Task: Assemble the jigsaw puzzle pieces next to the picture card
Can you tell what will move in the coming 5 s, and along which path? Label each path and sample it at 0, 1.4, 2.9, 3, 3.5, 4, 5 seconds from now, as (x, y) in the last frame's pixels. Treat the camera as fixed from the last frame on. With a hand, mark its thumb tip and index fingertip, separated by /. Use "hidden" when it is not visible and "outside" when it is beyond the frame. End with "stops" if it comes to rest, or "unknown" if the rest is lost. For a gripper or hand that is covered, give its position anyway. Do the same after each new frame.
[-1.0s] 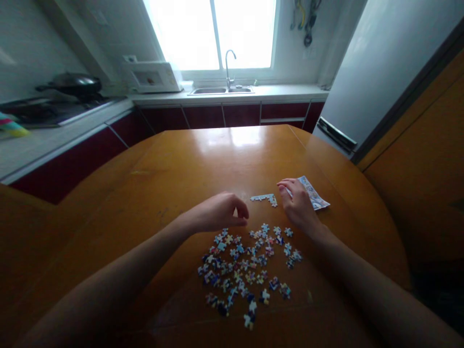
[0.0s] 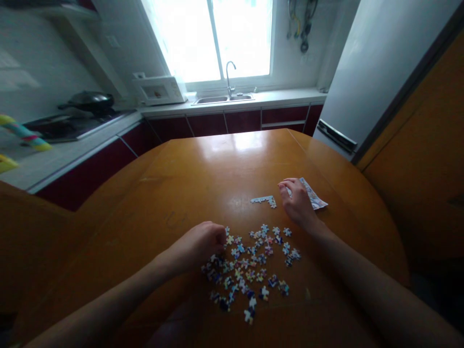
joined jigsaw section: (265, 199) (263, 199) hidden (254, 199) stops
left hand: (217, 247)/(220, 249) (249, 203)/(251, 203) (250, 204)/(252, 208) (251, 204)/(252, 207) (251, 206)/(252, 209) (241, 197)/(249, 201) (247, 201)/(255, 202)
right hand: (281, 185)/(277, 187) (265, 200)/(261, 196) unknown

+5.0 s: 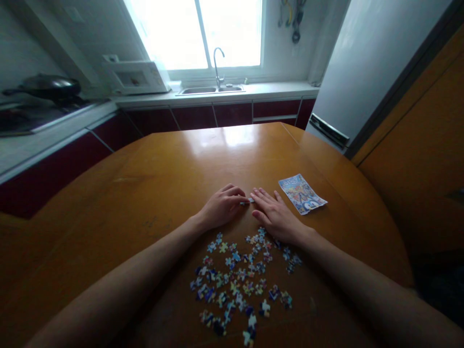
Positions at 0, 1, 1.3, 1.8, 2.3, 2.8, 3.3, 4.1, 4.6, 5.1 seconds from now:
joined jigsaw section: (249, 200) (256, 200) stops
pale blue jigsaw piece: (287, 235) (287, 235) (287, 235) (287, 235) (287, 235) (287, 235) (287, 235) (258, 206) (256, 203) (255, 201)
left hand: (241, 202)/(251, 203) (245, 209)/(259, 200) (237, 195)/(247, 183) (237, 194)/(244, 183) (238, 195)/(245, 186) (238, 196)/(245, 188) (238, 196)/(246, 188) (260, 216)/(255, 207) (256, 207)/(254, 206) (254, 208)/(255, 201)
right hand: (253, 210)/(249, 195) (254, 214)/(256, 195) (286, 183)/(278, 175) (285, 199)/(277, 203) (283, 204)/(276, 210) (286, 217)/(282, 222) (294, 237)/(288, 235) (258, 207)/(258, 207) (256, 208)/(259, 203) (262, 204)/(260, 204)

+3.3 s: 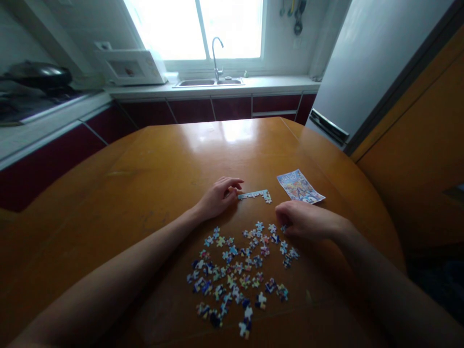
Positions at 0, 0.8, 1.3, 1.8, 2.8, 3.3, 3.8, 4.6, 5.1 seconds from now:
pale blue jigsaw piece: (283, 229) (256, 201) (254, 197) (254, 196) (261, 198) stops
left hand: (236, 191)/(244, 183) (258, 211)/(253, 202) (253, 202)/(252, 201) (252, 203)/(253, 196) (251, 212)/(261, 203) (252, 212)/(262, 200) (252, 212)/(261, 199) (247, 197)/(251, 191) (245, 195)/(249, 190)
right hand: (292, 232)/(286, 230) (255, 202)/(256, 202) (254, 203)/(257, 198) (260, 199)/(258, 199) (272, 192)/(265, 197) (273, 195)/(262, 197) stops

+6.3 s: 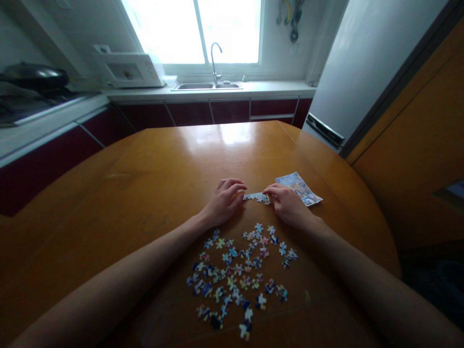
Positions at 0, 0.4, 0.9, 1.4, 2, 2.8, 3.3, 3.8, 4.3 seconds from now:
blue and white jigsaw piece: (283, 248) (283, 248) (283, 248) (283, 248) (281, 248) (259, 211) (255, 203) (251, 202) (251, 202)
left hand: (243, 194)/(248, 190) (243, 193)/(247, 191) (243, 193)/(247, 191) (243, 193)/(247, 192) (242, 193)/(247, 195) (255, 212)/(257, 208) (253, 208)/(251, 211) (249, 203)/(247, 206) (250, 205)/(249, 207)
right hand: (273, 196)/(262, 196) (271, 197)/(262, 198) (272, 198)/(264, 198) (293, 240)/(288, 246) (287, 239)/(285, 245) (262, 215)/(262, 213) (268, 197)/(262, 194) (264, 200)/(257, 199) (264, 200)/(256, 199)

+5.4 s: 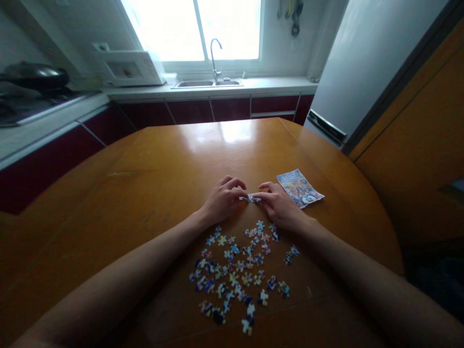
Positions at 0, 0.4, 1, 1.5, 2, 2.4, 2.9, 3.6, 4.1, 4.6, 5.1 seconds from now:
left hand: (241, 196)/(249, 200) (243, 196)/(250, 200) (243, 197)/(251, 202) (241, 196)/(248, 203) (239, 195)/(248, 200) (234, 194)/(249, 196) (235, 196)/(248, 201) (236, 194)/(245, 200) (233, 190)/(242, 190) stops
right hand: (261, 201)/(250, 198) (259, 202)/(249, 200) (259, 204)/(249, 202) (262, 204)/(251, 201) (262, 202)/(252, 200) (265, 201)/(253, 197) (262, 202)/(252, 201) (262, 202)/(252, 201) (255, 205)/(249, 200) (228, 256)/(218, 242) (216, 269)/(207, 253)

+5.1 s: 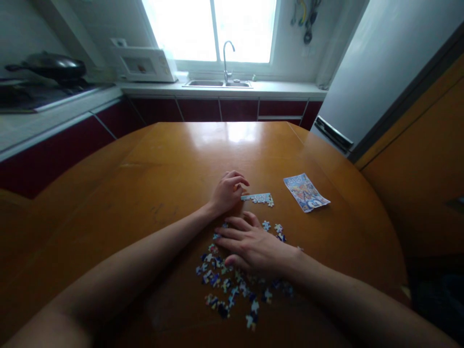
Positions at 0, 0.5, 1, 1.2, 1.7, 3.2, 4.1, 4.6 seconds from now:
sky blue jigsaw piece: (217, 236) (226, 221) (235, 206) (257, 190) (259, 194) (249, 194) (254, 197) (245, 198)
left hand: (239, 186)/(248, 187) (237, 185)/(246, 185) (236, 183)/(245, 183) (248, 188)/(252, 189) (257, 200)/(258, 195) (250, 196)/(249, 193) (256, 202)/(256, 196) (254, 209)/(249, 199)
right hand: (223, 264)/(214, 248) (215, 241)/(218, 236) (239, 206)/(233, 208) (257, 190)/(257, 189) (260, 194)/(261, 192) (269, 187)/(265, 186) (258, 195)/(257, 196) (269, 187)/(265, 186)

